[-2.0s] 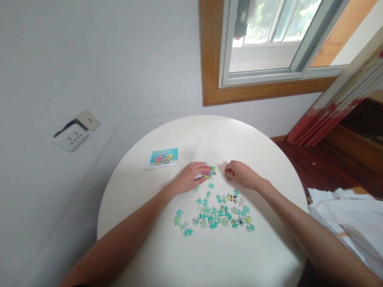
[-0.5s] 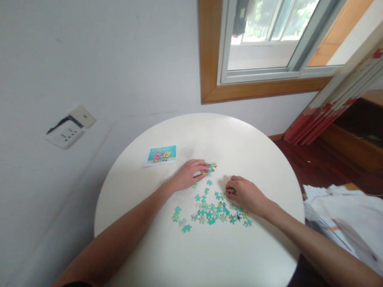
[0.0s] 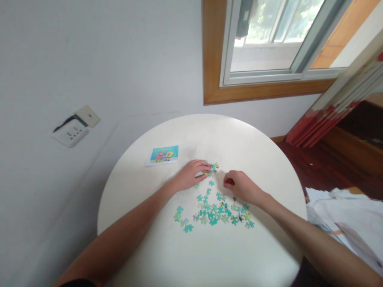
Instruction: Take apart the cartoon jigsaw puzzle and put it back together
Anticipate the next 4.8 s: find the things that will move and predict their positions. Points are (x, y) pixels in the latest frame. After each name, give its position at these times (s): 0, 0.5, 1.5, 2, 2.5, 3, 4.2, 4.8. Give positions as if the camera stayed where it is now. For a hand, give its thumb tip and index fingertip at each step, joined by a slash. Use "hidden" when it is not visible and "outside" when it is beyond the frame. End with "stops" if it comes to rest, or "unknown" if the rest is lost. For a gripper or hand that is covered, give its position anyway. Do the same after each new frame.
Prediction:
yellow and black puzzle piece: (226, 184) (217, 166) stops
teal and yellow puzzle piece: (224, 197) (224, 197) (224, 197) (224, 197) (224, 199) (219, 191) (222, 167) (220, 168)
right hand: (226, 184)/(225, 187) (218, 167)/(219, 169) (222, 167)/(221, 169) (226, 181)/(220, 186) (228, 203)/(226, 207) (227, 196)/(219, 194) (223, 166)/(222, 166) (249, 217)/(250, 217)

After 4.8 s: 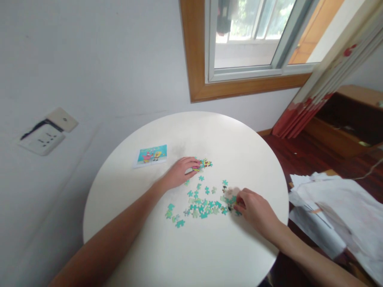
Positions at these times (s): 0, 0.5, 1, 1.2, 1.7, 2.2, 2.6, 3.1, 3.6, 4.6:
yellow puzzle piece: (236, 203) (237, 201) (238, 197) (238, 196) (236, 179) (206, 157) (204, 158) (209, 153) (208, 159) (207, 159)
left hand: (198, 172)/(202, 168) (198, 172)/(202, 168) (202, 170)/(208, 164) (206, 170)/(211, 165) (204, 168)/(208, 164) (205, 176)/(210, 168) (204, 176)/(210, 167) (196, 164)/(199, 161) (195, 172)/(196, 162) (193, 163)/(196, 160)
right hand: (238, 207)/(239, 207) (240, 205)/(236, 205) (245, 202)/(238, 201) (246, 203)/(239, 203) (238, 180)/(236, 183) (208, 157)/(207, 160) (208, 159)/(206, 161) (212, 155)/(211, 157) (210, 165)/(209, 160) (226, 214)/(224, 212)

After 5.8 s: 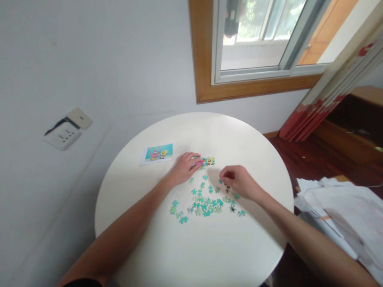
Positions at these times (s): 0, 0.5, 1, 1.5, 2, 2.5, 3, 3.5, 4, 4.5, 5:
teal puzzle piece: (221, 180) (215, 162) stops
grayish green puzzle piece: (190, 210) (190, 210) (190, 210) (190, 210) (190, 210) (190, 210) (190, 210) (189, 210) (187, 198) (204, 153) (203, 155)
left hand: (200, 165)/(204, 162) (204, 171)/(210, 164) (204, 171)/(210, 164) (203, 169)/(210, 163) (199, 162)/(203, 159) (192, 157)/(196, 156) (193, 157)/(196, 158) (194, 158)/(197, 159) (195, 159)/(199, 159) (202, 169)/(206, 168) (202, 168)/(206, 167)
right hand: (223, 180)/(221, 182) (218, 161)/(217, 162) (218, 161)/(218, 162) (215, 163)/(214, 166) (208, 198)/(210, 200) (210, 200)/(207, 198) (213, 179)/(209, 180) (191, 213)/(189, 211) (194, 199)/(191, 204) (205, 153)/(205, 155) (204, 156)/(204, 158)

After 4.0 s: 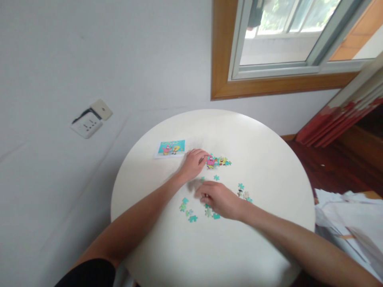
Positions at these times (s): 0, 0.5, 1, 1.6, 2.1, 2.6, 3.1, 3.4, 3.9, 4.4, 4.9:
grayish green puzzle piece: (197, 196) (217, 152) (215, 154) (214, 156) (214, 156) hidden hidden hidden hidden hidden hidden
pale green puzzle piece: (189, 213) (189, 213) (189, 213) (189, 213) (186, 209) (205, 163) (215, 151) (215, 152) (213, 154) (213, 154) hidden
light green puzzle piece: (183, 207) (183, 207) (183, 207) (183, 207) (183, 207) (183, 207) (183, 207) (183, 207) (183, 207) (180, 201) (194, 172)
left hand: (207, 157)/(211, 157) (214, 167)/(218, 167) stops
right hand: (205, 198)/(201, 202) (217, 152)/(217, 154) (216, 154)/(215, 157) (194, 193)/(195, 198) (196, 210)/(185, 206) (207, 162)/(204, 164) (215, 151)/(214, 152) (215, 151)/(215, 152) (187, 194)/(188, 196) (186, 212)/(178, 203) (196, 171)/(192, 175)

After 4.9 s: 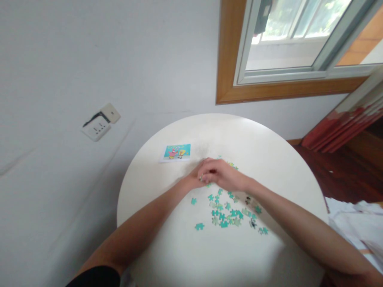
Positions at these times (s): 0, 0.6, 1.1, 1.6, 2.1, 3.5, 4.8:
light green puzzle piece: (202, 178) (216, 156) (215, 148) (218, 158) (218, 158) hidden hidden
green and teal puzzle piece: hidden hidden hidden hidden (225, 201) (223, 156) (224, 157)
left hand: (219, 173)/(223, 172) (220, 172)/(224, 171) (219, 172)/(224, 170) (212, 164)/(217, 164) (212, 165)/(218, 166) (220, 170)/(223, 164) (218, 167)/(223, 159)
right hand: (203, 177)/(199, 181) (216, 155)/(215, 158) (216, 154)/(216, 151) (222, 182)/(219, 184) (228, 204)/(229, 206) (224, 155)/(222, 157) (247, 183)/(242, 184)

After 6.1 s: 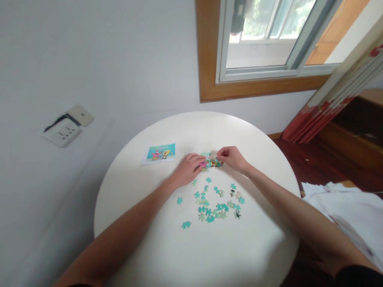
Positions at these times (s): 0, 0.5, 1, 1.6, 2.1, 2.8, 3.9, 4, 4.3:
black and teal puzzle piece: (238, 214) (238, 214) (238, 214) (238, 214) (239, 213) (217, 167) (210, 168) stops
left hand: (205, 166)/(209, 162) (204, 166)/(208, 164) (204, 166)/(208, 163) (204, 165)/(209, 159) (205, 165)/(209, 160) (204, 167)/(209, 165) (204, 170)/(209, 169) (204, 169)/(210, 168) (206, 173)/(213, 170)
right hand: (216, 158)/(218, 158) (211, 155)/(211, 157) (212, 156)/(211, 157) (233, 180)/(230, 182) (241, 218)/(237, 218) (219, 168)/(218, 170) (212, 167)/(210, 168) (215, 163)/(213, 164) (226, 158)/(224, 160)

